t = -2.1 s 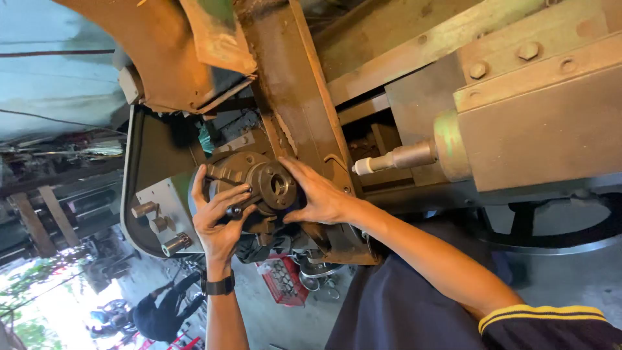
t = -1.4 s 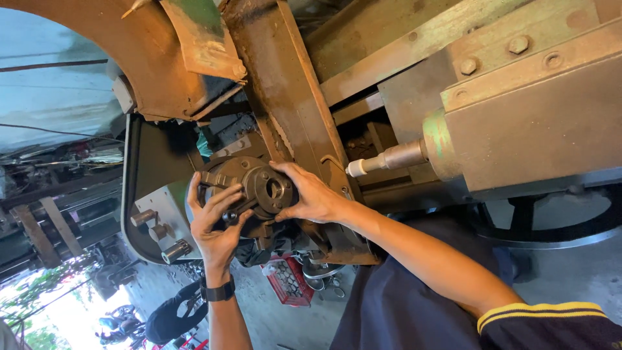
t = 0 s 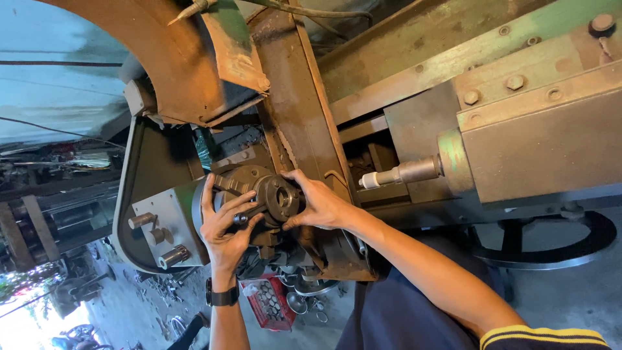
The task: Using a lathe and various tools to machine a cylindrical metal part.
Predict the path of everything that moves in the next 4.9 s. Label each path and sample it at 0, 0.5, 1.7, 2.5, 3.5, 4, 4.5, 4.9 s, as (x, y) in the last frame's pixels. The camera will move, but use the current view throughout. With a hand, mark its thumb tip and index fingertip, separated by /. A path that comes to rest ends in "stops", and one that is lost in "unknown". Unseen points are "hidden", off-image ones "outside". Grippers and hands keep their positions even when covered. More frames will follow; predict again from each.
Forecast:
round metal lathe chuck: (236, 192) (234, 195) (298, 207) (324, 187) (290, 221) (283, 219) (279, 218) (278, 214)
cylindrical metal pulley workpiece: (280, 197) (280, 198) (341, 182) (345, 164) (328, 187) (310, 186) (307, 187) (305, 186)
left hand: (260, 215)/(254, 202) (261, 214)/(256, 202) (273, 204)/(284, 181) (260, 195)/(264, 183) (313, 204)/(315, 193) (311, 203)/(325, 179) (301, 204)/(319, 159) (301, 204)/(319, 158)
right hand: (285, 230)/(282, 175) (287, 231)/(282, 174) (351, 199)/(346, 159) (348, 155)/(345, 141) (331, 168)/(324, 160) (317, 215)/(315, 208) (316, 210)/(317, 205) (315, 208)/(317, 203)

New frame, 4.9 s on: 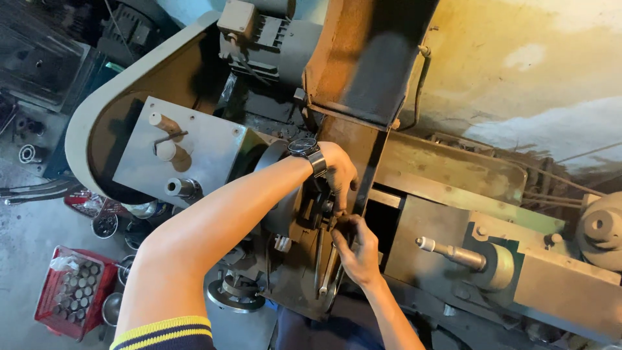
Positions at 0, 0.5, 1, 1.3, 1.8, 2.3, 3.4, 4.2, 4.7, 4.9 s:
round metal lathe chuck: (288, 209) (284, 204) (284, 204) (285, 205) (284, 204) (286, 200) (312, 174) (303, 184) (290, 181) (288, 181)
cylindrical metal pulley workpiece: (338, 202) (333, 197) (331, 201) (331, 201) (332, 202) (328, 205) (328, 197) stops
small combination wrench: (328, 268) (328, 268) (328, 268) (328, 268) (328, 268) (328, 268) hidden (341, 282) (347, 215) (340, 207)
left hand: (335, 215)/(350, 188) (334, 209)/(346, 186) (332, 212)/(346, 185) (332, 213)/(346, 185) (333, 214)/(346, 186) (331, 214)/(346, 186) (316, 200)/(322, 188) (282, 177)/(278, 156) (284, 148)/(270, 133) (281, 147)/(267, 133)
right hand: (340, 225)/(342, 222) (347, 218)/(344, 216) (337, 213)/(340, 211) (340, 210)/(342, 210) (335, 215)/(341, 213) (341, 208)/(335, 213) (323, 268)/(322, 261) (346, 295)/(339, 289) (356, 224)/(351, 219) (347, 209)/(341, 207)

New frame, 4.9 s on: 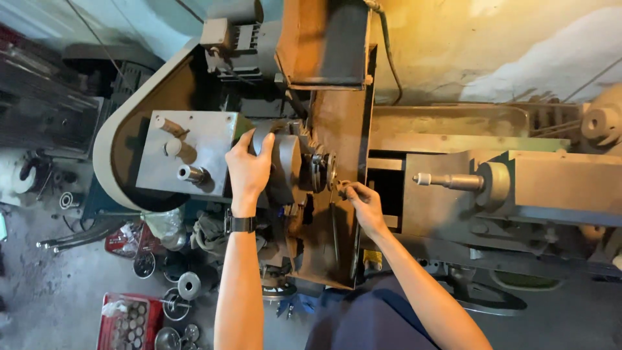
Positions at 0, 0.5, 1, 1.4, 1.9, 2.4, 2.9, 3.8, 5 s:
small combination wrench: (340, 188) (332, 199) (332, 186) (328, 195) (337, 182) (333, 189) (331, 188) (355, 198) (354, 224)
left hand: (270, 135)/(258, 129) (268, 136)/(256, 130) (264, 137)/(253, 129) (265, 137)/(254, 129) (264, 138)/(254, 130) (266, 137)/(255, 130) (265, 138)/(254, 129) (253, 178)/(232, 165) (272, 123)/(254, 123)
right hand: (347, 189)/(342, 189) (334, 197)/(330, 207) (336, 186)/(334, 190) (329, 202)/(324, 205) (342, 187)/(338, 185) (338, 186)/(333, 189) (335, 188)/(333, 189) (358, 191)/(354, 193) (353, 205)/(353, 203)

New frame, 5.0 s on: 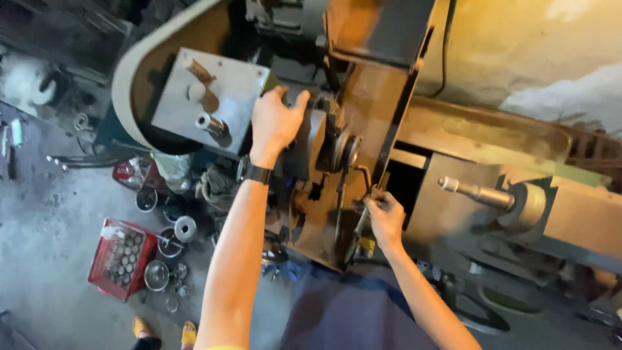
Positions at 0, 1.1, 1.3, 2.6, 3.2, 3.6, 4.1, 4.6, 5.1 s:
round metal lathe chuck: (306, 141) (298, 144) (310, 133) (318, 139) (302, 144) (303, 148) (298, 136) (326, 139) (302, 139)
cylindrical metal pulley workpiece: (346, 152) (336, 154) (346, 151) (361, 155) (357, 152) (357, 152) (346, 153) (376, 155) (346, 154)
straight metal rod: (339, 212) (376, 235) (372, 230) (403, 214) (384, 88) (395, 85) (449, 85) (510, 96) (484, 100)
left hand: (306, 93)/(286, 89) (309, 95)/(291, 91) (292, 130)/(275, 113) (281, 175)/(259, 156) (311, 94)/(294, 93) (314, 94)/(295, 92) (282, 173)/(264, 160) (272, 165)/(268, 158) (301, 93)/(285, 90)
right hand: (369, 198)/(369, 195) (363, 243)/(359, 232) (366, 227)/(364, 233) (396, 212)/(390, 216) (377, 86)/(379, 93) (392, 80)/(386, 86) (445, 77)/(435, 87) (513, 84)/(493, 95) (484, 94)/(475, 102)

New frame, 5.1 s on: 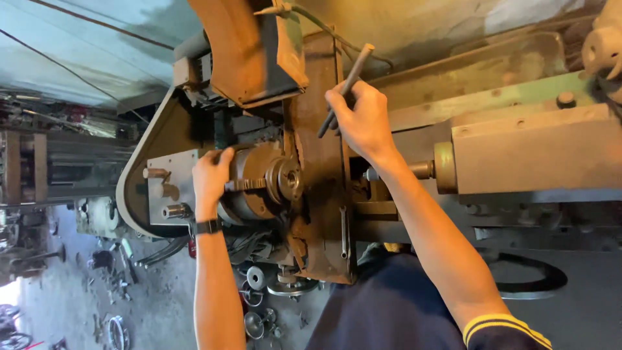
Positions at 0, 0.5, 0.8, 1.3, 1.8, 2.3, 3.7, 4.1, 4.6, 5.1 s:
round metal lathe chuck: (253, 182) (242, 182) (242, 184) (239, 182) (240, 184) (241, 186) (246, 182) (244, 184) (241, 189) (242, 189)
straight metal rod: (346, 90) (328, 101) (278, 113) (260, 117) (261, 119) (267, 116) (312, 92) (306, 96) (264, 116) (258, 117)
left hand: (229, 150)/(222, 152) (238, 236)/(218, 230) (212, 155)/(211, 144) (229, 145)/(222, 148) (230, 144)/(222, 148) (230, 146)/(222, 149) (277, 247)/(266, 238) (199, 168)/(196, 157) (229, 146)/(224, 150) (230, 146)/(223, 150)
right hand: (331, 92)/(333, 100) (318, 99)/(323, 106) (267, 107)/(276, 110) (252, 124)/(266, 128) (254, 126)/(266, 127) (256, 116)/(263, 120) (298, 88)/(301, 102) (294, 91)/(299, 103) (253, 120)/(271, 126) (250, 125)/(257, 127)

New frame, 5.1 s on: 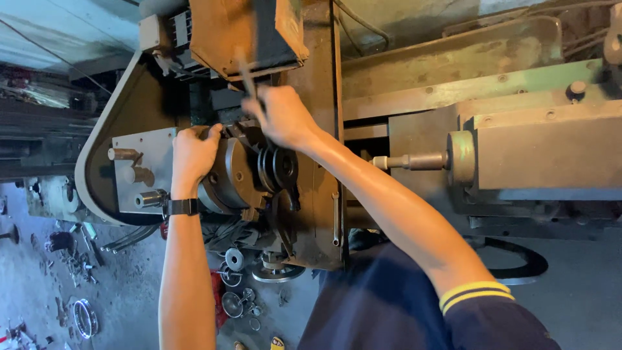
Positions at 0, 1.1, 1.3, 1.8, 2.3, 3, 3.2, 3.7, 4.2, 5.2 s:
round metal lathe chuck: (231, 175) (239, 171) (233, 168) (233, 178) (248, 165) (219, 186) (247, 173) (255, 165) (257, 162) (261, 167)
cylindrical metal pulley workpiece: (280, 168) (285, 171) (281, 166) (282, 176) (283, 166) (252, 193) (279, 173) (283, 169) stops
small combination wrench: (336, 219) (336, 219) (336, 219) (336, 219) (336, 219) (336, 219) (336, 219) (344, 209) (345, 207) (323, 178)
straight metal rod: (253, 94) (288, 66) (290, 71) (305, 77) (348, 114) (379, 239) (333, 244) (333, 210) stops
left hand: (218, 126)/(208, 129) (209, 174)/(197, 163) (252, 223)/(246, 220) (190, 216)/(167, 213) (221, 134)/(208, 133) (199, 176)/(184, 168) (222, 122)/(217, 112) (228, 128)/(223, 135) (231, 127)/(223, 133) (233, 130)/(229, 138)
right hand: (245, 104)/(252, 105) (274, 62)/(277, 77) (277, 66)/(281, 75) (292, 71)/(294, 85) (332, 120)/(334, 128) (371, 238)/(367, 236) (346, 258)/(324, 250) (348, 208)/(351, 200) (344, 196)/(350, 194) (326, 183)/(329, 171)

